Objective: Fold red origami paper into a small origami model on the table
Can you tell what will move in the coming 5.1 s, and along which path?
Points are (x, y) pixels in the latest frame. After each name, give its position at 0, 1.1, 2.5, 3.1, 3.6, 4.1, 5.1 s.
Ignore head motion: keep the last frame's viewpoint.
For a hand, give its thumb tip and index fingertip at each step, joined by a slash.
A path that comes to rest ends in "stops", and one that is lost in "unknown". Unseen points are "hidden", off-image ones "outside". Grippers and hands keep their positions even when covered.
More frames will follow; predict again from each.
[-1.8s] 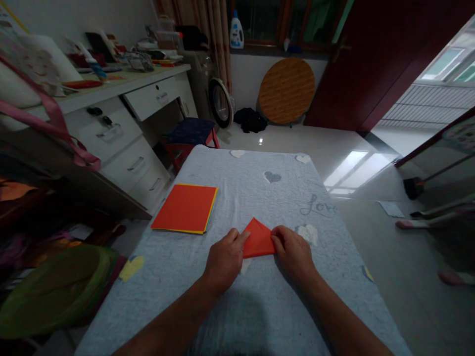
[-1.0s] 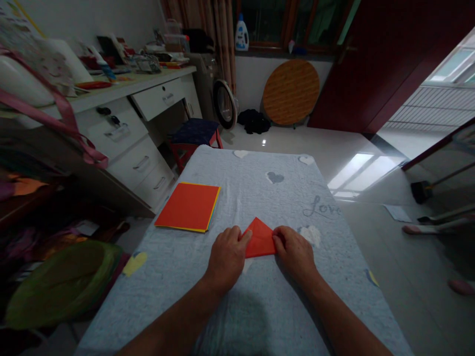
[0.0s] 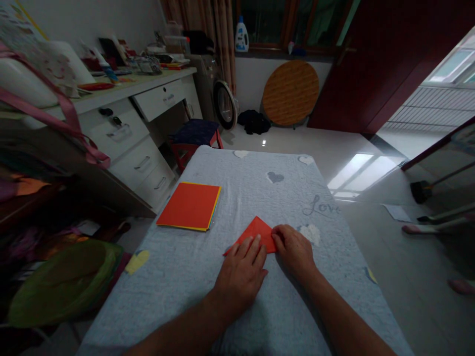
left hand: (267, 270)/(266, 247) (265, 277)/(269, 251) (229, 286)/(231, 262) (223, 284)/(224, 264) (230, 264)/(232, 242) (234, 244)/(242, 243) (242, 242)/(240, 215)
right hand: (276, 235)/(272, 236) (259, 284)/(259, 250) (254, 286)/(253, 256) (298, 275)/(292, 253) (295, 249)/(290, 235) (290, 238)/(283, 237) (280, 233)/(275, 223)

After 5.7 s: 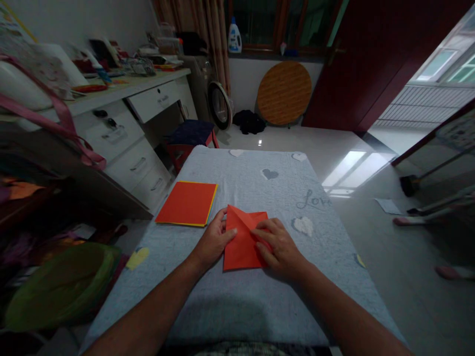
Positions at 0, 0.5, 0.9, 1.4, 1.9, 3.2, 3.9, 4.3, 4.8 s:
red origami paper: (245, 238) (245, 230) (247, 222) (250, 230) (252, 230) (253, 239) (252, 238) (254, 245) (253, 251)
left hand: (242, 230)/(236, 212) (232, 222)/(223, 205) (234, 227)/(214, 200) (237, 232)/(233, 210) (236, 234)/(234, 221) (242, 234)/(244, 228) (241, 228)/(246, 230) (249, 234)/(248, 237) (251, 239)/(252, 229)
right hand: (259, 244)/(249, 236) (267, 232)/(266, 213) (271, 224)/(273, 210) (269, 232)/(265, 219) (274, 230)/(268, 224) (268, 235)/(261, 234) (267, 232)/(267, 228) (263, 235)/(262, 237) (259, 237)/(253, 235)

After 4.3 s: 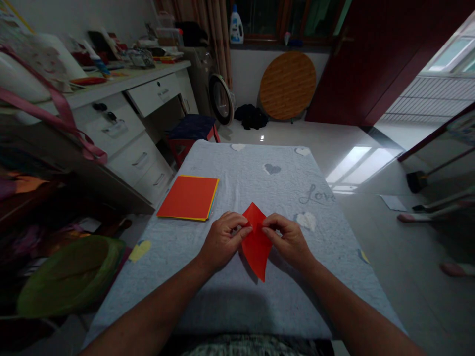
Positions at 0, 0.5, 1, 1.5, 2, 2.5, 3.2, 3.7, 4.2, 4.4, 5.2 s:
red origami paper: (256, 239) (255, 245) (257, 241) (255, 236) (258, 239) (256, 243) (263, 242) (263, 242) (262, 239) (263, 239) (255, 227)
left hand: (250, 228)/(249, 232) (253, 233)/(254, 223) (248, 235)/(249, 214) (246, 236)/(252, 216) (234, 243)/(251, 217) (253, 260)/(245, 205) (261, 255)/(258, 215) (258, 241)/(257, 217) (253, 236)/(247, 218) (250, 238)/(251, 239) (258, 240)/(250, 226)
right hand: (265, 229)/(264, 232) (260, 232)/(254, 229) (264, 228)/(258, 230) (263, 228)/(256, 231) (267, 227)/(260, 229) (264, 232)/(255, 234) (266, 228)/(268, 224) (268, 228)/(267, 224) (264, 226)/(265, 230) (263, 225)/(265, 230) (268, 216)/(264, 225)

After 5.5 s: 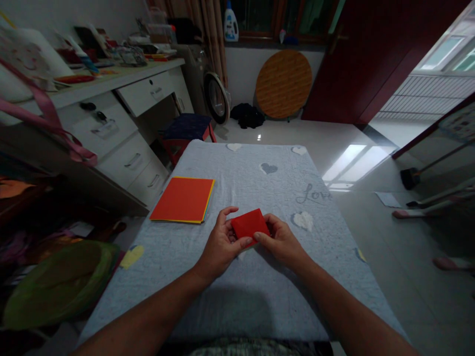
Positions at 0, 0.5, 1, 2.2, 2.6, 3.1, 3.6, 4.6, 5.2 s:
left hand: (253, 239)/(239, 214) (242, 227)/(241, 217) (246, 239)/(251, 238) (250, 255)/(255, 249) (247, 253)/(252, 248) (230, 239)/(238, 234) (248, 239)/(242, 226) (249, 232)/(246, 228) (245, 230)/(236, 208)
right hand: (254, 234)/(256, 227) (262, 225)/(265, 219) (261, 227)/(262, 227) (264, 233)/(255, 230) (259, 242)/(252, 246) (263, 234)/(256, 234) (261, 231)/(262, 227) (261, 225)/(262, 220) (262, 228)/(255, 216)

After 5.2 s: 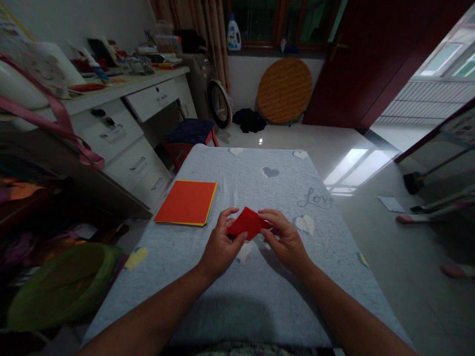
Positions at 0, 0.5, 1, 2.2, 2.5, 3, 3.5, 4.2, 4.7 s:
left hand: (248, 233)/(238, 211) (246, 232)/(242, 211) (247, 236)/(242, 210) (247, 239)/(245, 226) (244, 240)/(243, 224) (247, 235)/(250, 224) (243, 235)/(248, 224) (248, 237)/(253, 229) (244, 237)/(253, 227)
right hand: (263, 231)/(257, 219) (264, 233)/(257, 225) (269, 226)/(264, 225) (266, 232)/(261, 224) (264, 234)/(260, 230) (266, 235)/(261, 235) (266, 234)/(259, 229) (268, 231)/(263, 223) (267, 229)/(261, 223)

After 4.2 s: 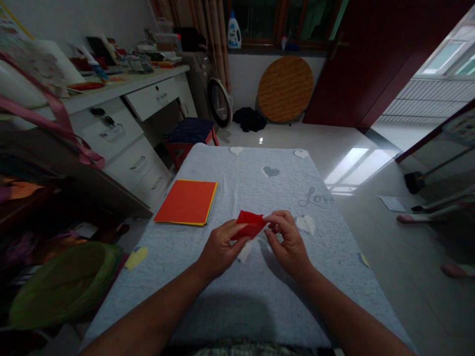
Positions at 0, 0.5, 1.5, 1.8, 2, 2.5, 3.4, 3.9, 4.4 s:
left hand: (249, 237)/(254, 229) (245, 237)/(253, 227) (245, 238)/(258, 231) (247, 240)/(257, 237) (247, 240)/(255, 239) (244, 237)/(244, 218) (256, 239)/(242, 214) (257, 241)/(240, 217) (253, 234)/(244, 222)
right hand: (269, 231)/(264, 223) (267, 229)/(261, 223) (266, 234)/(260, 225) (263, 239)/(256, 228) (260, 242)/(252, 231) (262, 243)/(251, 235) (263, 234)/(261, 231) (262, 234)/(257, 225) (261, 236)/(258, 225)

